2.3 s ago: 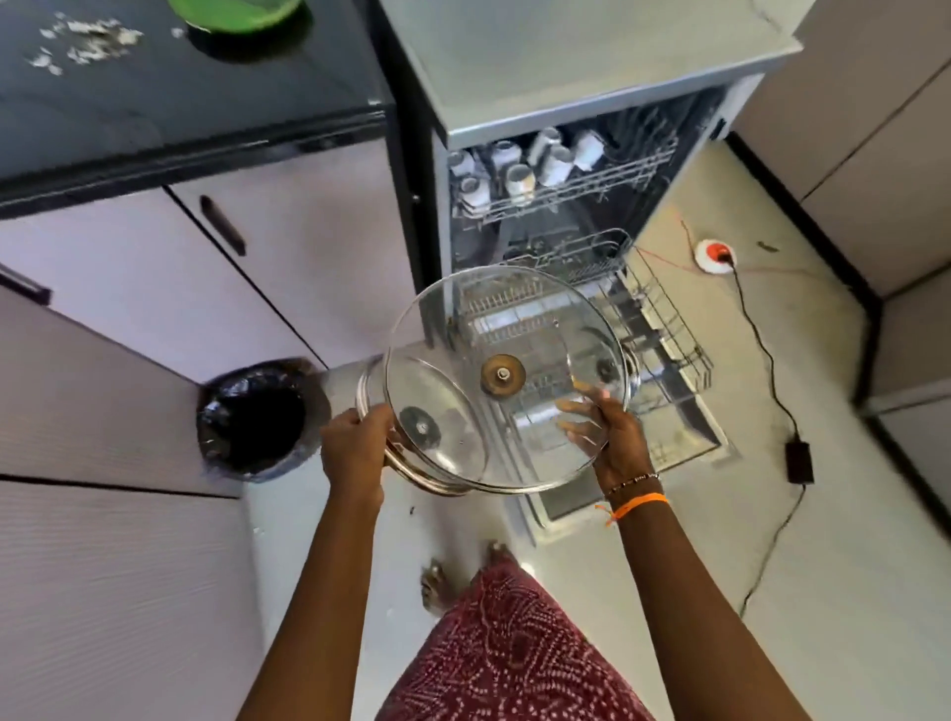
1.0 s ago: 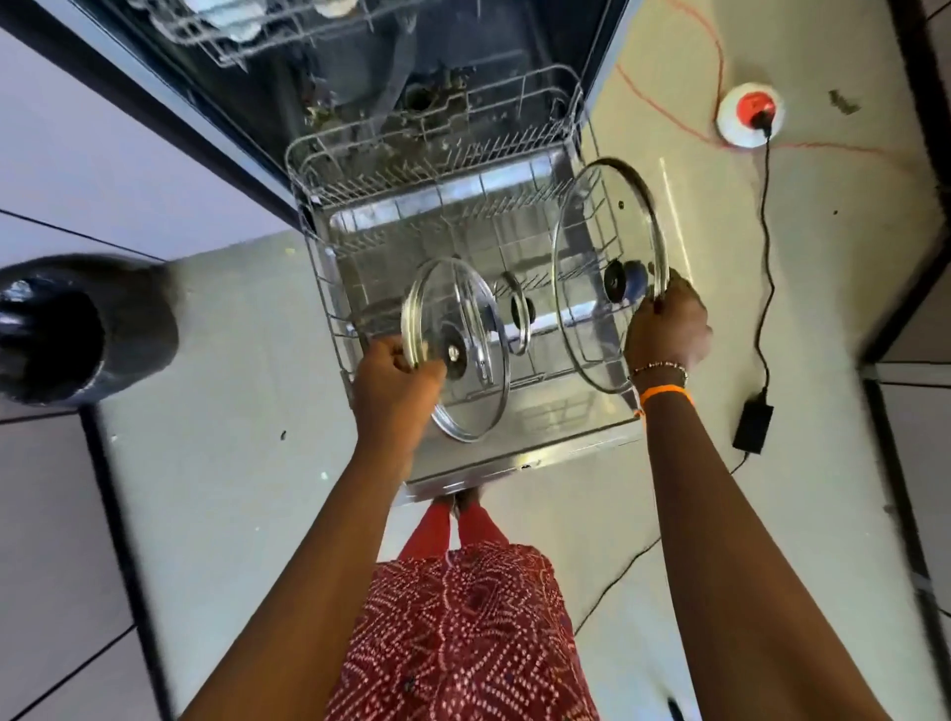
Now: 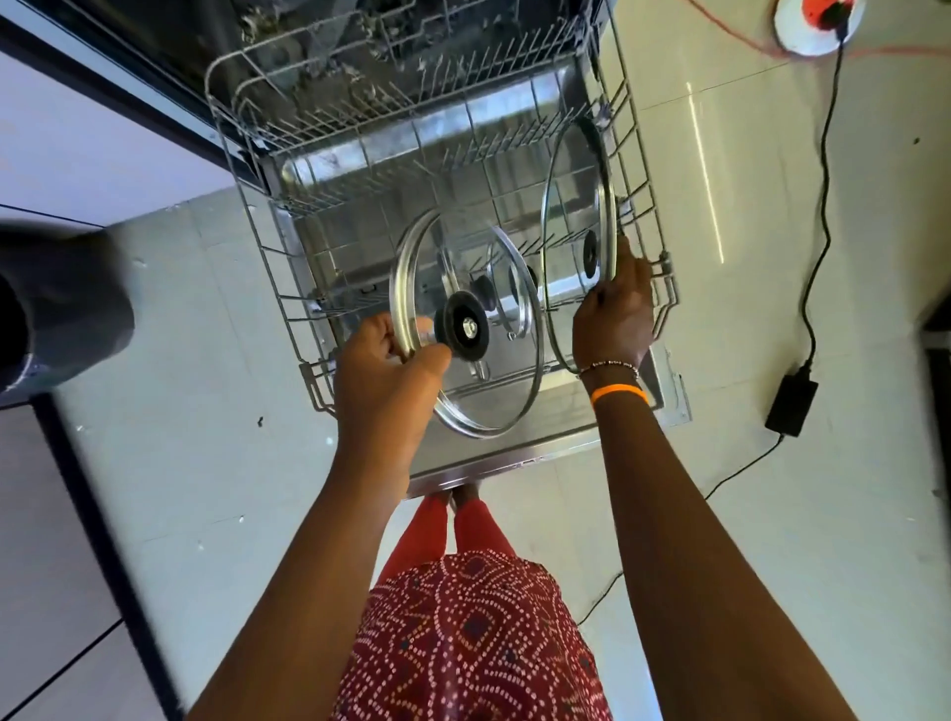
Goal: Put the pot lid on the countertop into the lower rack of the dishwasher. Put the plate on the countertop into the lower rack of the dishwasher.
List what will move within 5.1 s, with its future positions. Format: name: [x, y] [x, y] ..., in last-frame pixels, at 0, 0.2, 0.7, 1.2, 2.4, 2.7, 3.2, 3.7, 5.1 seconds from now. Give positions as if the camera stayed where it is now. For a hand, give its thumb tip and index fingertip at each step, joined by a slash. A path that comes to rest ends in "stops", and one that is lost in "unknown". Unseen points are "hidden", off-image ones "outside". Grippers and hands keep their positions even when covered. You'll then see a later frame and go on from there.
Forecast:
large glass pot lid: [578, 245] [581, 245] [618, 238] [596, 251] [550, 248] stops
smaller glass pot lid: [467, 324] [449, 318] [445, 338] [445, 341] [606, 296] [751, 236] [656, 252] [600, 253] hidden
left hand: [444, 340]/[441, 324] [423, 337]/[421, 313] [421, 356]/[415, 346] [422, 356]/[418, 339] [529, 328]/[548, 303] [593, 308]/[612, 302] [556, 317]/[589, 318] [537, 332]/[566, 332] outside
right hand: [605, 292]/[623, 234] [607, 309]/[630, 232] [651, 324]/[668, 268] [639, 343]/[659, 261] [686, 322]/[670, 289] [794, 302]/[809, 240] [689, 277]/[695, 233] [613, 278]/[623, 253] outside

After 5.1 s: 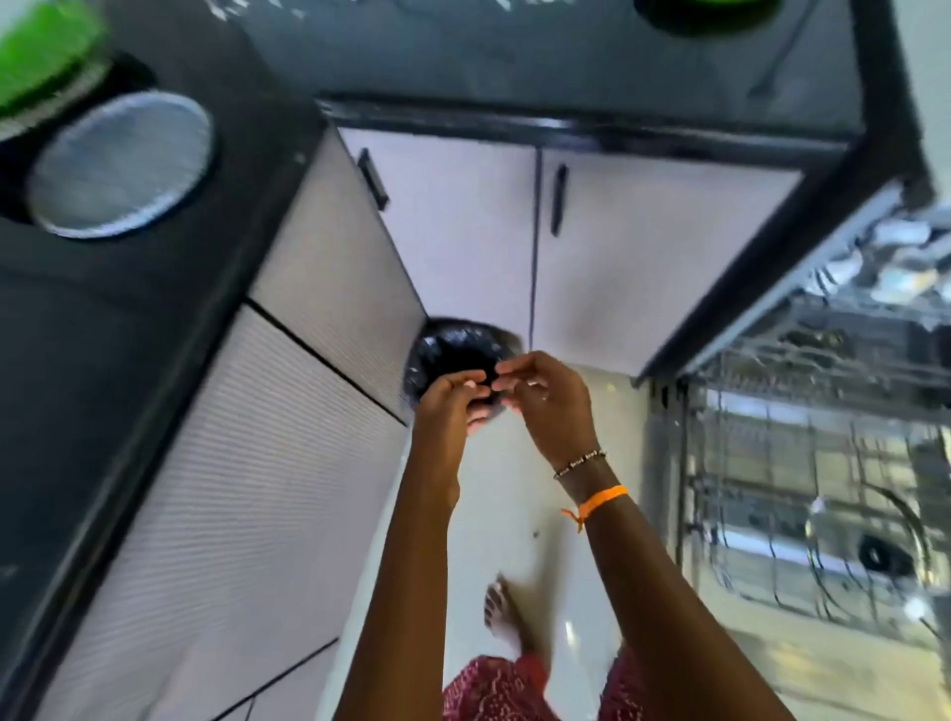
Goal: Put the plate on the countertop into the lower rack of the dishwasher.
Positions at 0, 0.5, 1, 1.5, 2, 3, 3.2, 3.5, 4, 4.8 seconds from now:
steel pot lid: [52, 107] [52, 107] [52, 107] [52, 107] [53, 85] [416, 155] [596, 260] [862, 431] outside [874, 531]
grey speckled plate: [119, 164] [119, 164] [106, 149] [45, 153] [55, 141] [344, 240] [494, 338] [696, 435] [822, 478] [808, 522]
wide wavy green leaf-shaped plate: [42, 52] [42, 52] [42, 52] [42, 52] [6, 31] outside outside hidden hidden hidden
left hand: [473, 387]/[490, 377] [223, 197]/[224, 210] [65, 186]/[73, 216] [40, 197]/[28, 184] [35, 203]/[12, 183] [286, 248]/[282, 229] [455, 302]/[461, 287] [671, 393]/[685, 383] [810, 467]/[801, 450] [800, 529]/[789, 514]
right hand: [521, 392]/[499, 374] [304, 172]/[274, 165] [191, 133]/[197, 121] [33, 89]/[72, 88] [80, 31]/[64, 23] [514, 173]/[509, 168] [714, 319]/[728, 331] outside outside [899, 572]/[919, 543]

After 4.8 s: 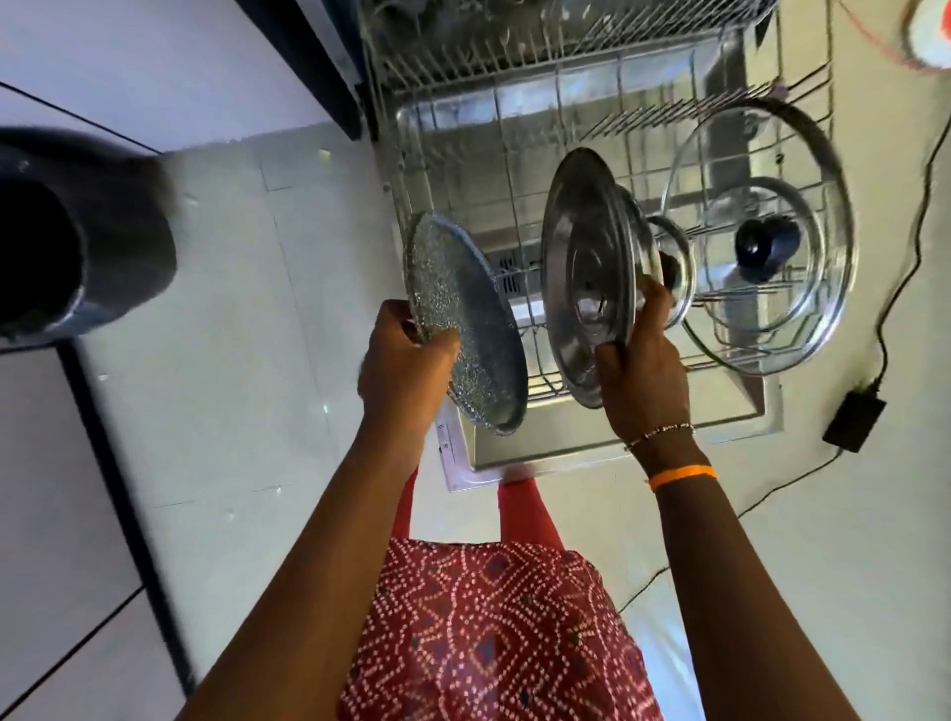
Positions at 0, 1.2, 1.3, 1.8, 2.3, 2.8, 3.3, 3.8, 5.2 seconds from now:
steel pot lid: [588, 278] [536, 266] [523, 268] [525, 262] [549, 270] [525, 259] [516, 264] [473, 287] [557, 267]
grey speckled plate: [467, 323] [441, 321] [438, 321] [419, 323] [426, 328] [411, 323] [425, 321] [391, 314] [404, 330]
left hand: [451, 342]/[435, 321] [428, 336]/[411, 312] [424, 336]/[410, 312] [403, 338]/[389, 317] [411, 341]/[396, 316] [397, 339]/[382, 313] [411, 338]/[398, 312] [385, 337]/[376, 311] [385, 345]/[375, 327]
right hand: [605, 341]/[636, 280] [571, 345]/[579, 273] [565, 341]/[567, 276] [558, 365]/[570, 319] [550, 380]/[565, 358] [557, 372]/[569, 328] [539, 364]/[556, 324] [518, 398]/[537, 337] [585, 347]/[600, 311]

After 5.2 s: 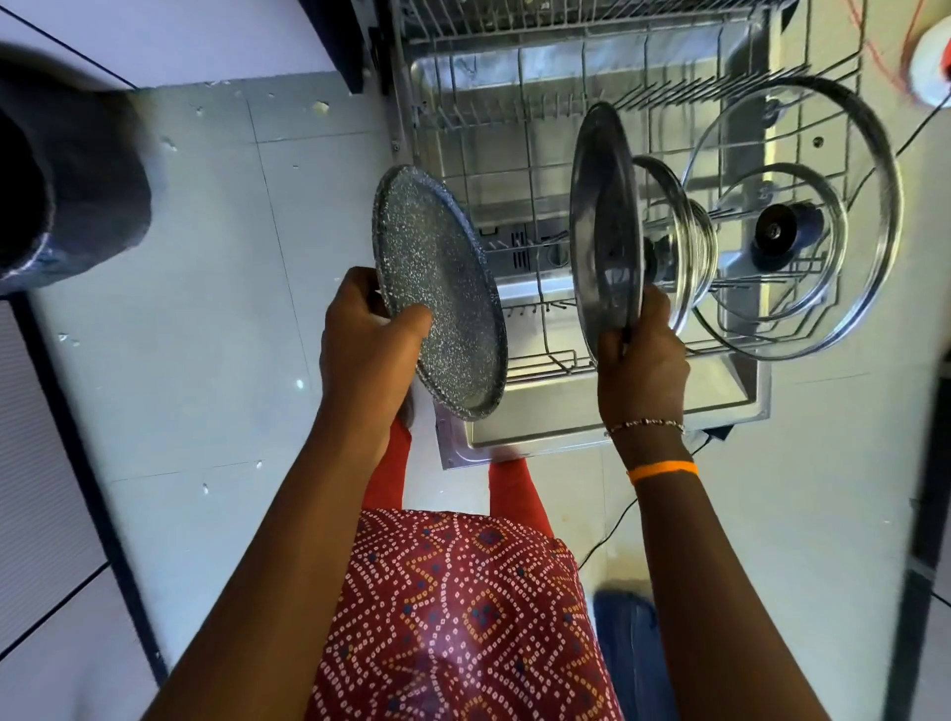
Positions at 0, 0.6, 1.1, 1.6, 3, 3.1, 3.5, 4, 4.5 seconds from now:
steel pot lid: [606, 233] [589, 251] [583, 253] [576, 259] stops
grey speckled plate: [440, 291] [458, 312] [470, 326] [442, 321] outside outside outside outside outside
left hand: [419, 307]/[408, 287] [428, 319]/[419, 300] [439, 326]/[429, 307] [389, 344]/[384, 317] [415, 211]/[429, 199] [409, 195]/[423, 182] [385, 169]/[401, 162] [335, 136]/[359, 124] outside
right hand: [619, 322]/[636, 285] [592, 342]/[604, 303] [566, 366]/[611, 308] [533, 378]/[546, 374] [567, 47]/outside [558, 30]/outside [470, 12]/outside [434, 68]/[424, 56] outside

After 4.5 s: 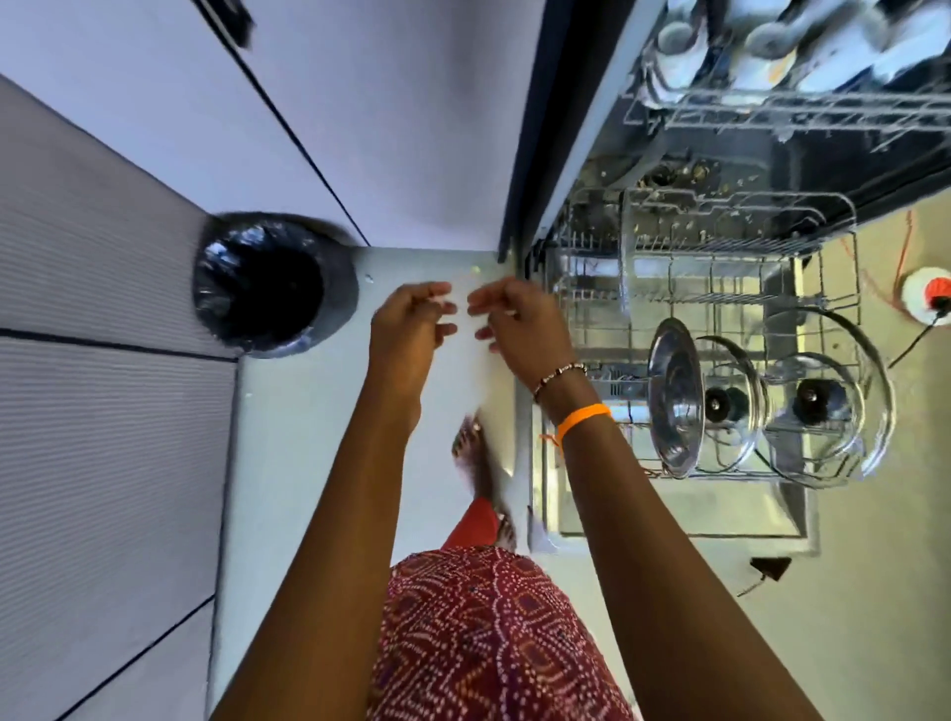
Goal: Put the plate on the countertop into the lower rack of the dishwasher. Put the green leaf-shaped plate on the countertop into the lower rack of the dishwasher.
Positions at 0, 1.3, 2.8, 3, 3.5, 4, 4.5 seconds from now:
right hand: [498, 316]/[472, 305] outside outside outside outside outside outside

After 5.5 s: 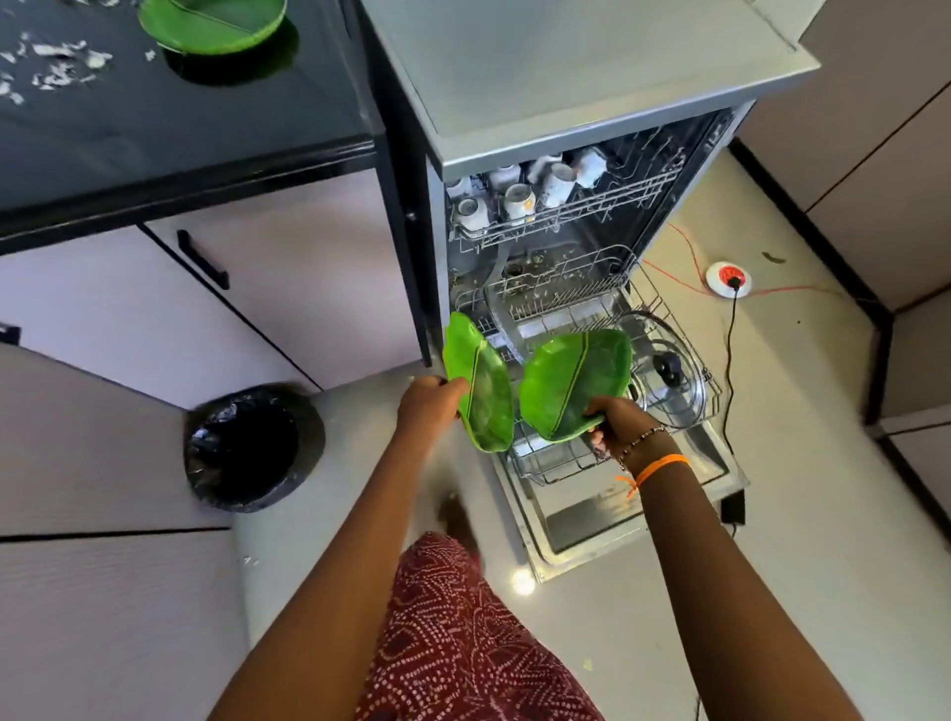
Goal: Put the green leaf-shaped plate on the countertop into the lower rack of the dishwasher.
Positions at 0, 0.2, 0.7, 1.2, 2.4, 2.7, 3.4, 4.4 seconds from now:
wide wavy green leaf-shaped plate: [478, 382] [492, 332] [523, 302] [524, 313] [535, 305] [585, 296] [572, 306] [601, 280]
long green leaf-shaped plate: [575, 382] [589, 351] [588, 293] [556, 302] [540, 311] [536, 313] [537, 311] [569, 276]
left hand: [469, 385]/[470, 400] [488, 339]/[489, 350] [515, 316]/[519, 326] [529, 325]/[527, 332] [525, 329]/[525, 325] [543, 326]/[528, 338] [540, 331]/[518, 310] [597, 300]/[602, 292]
right hand: [592, 417]/[593, 415] [604, 381]/[604, 381] [599, 307]/[598, 313] [575, 315]/[576, 311] [548, 315]/[544, 310] [589, 305]/[590, 298] [581, 313]/[578, 297] [618, 271]/[624, 280]

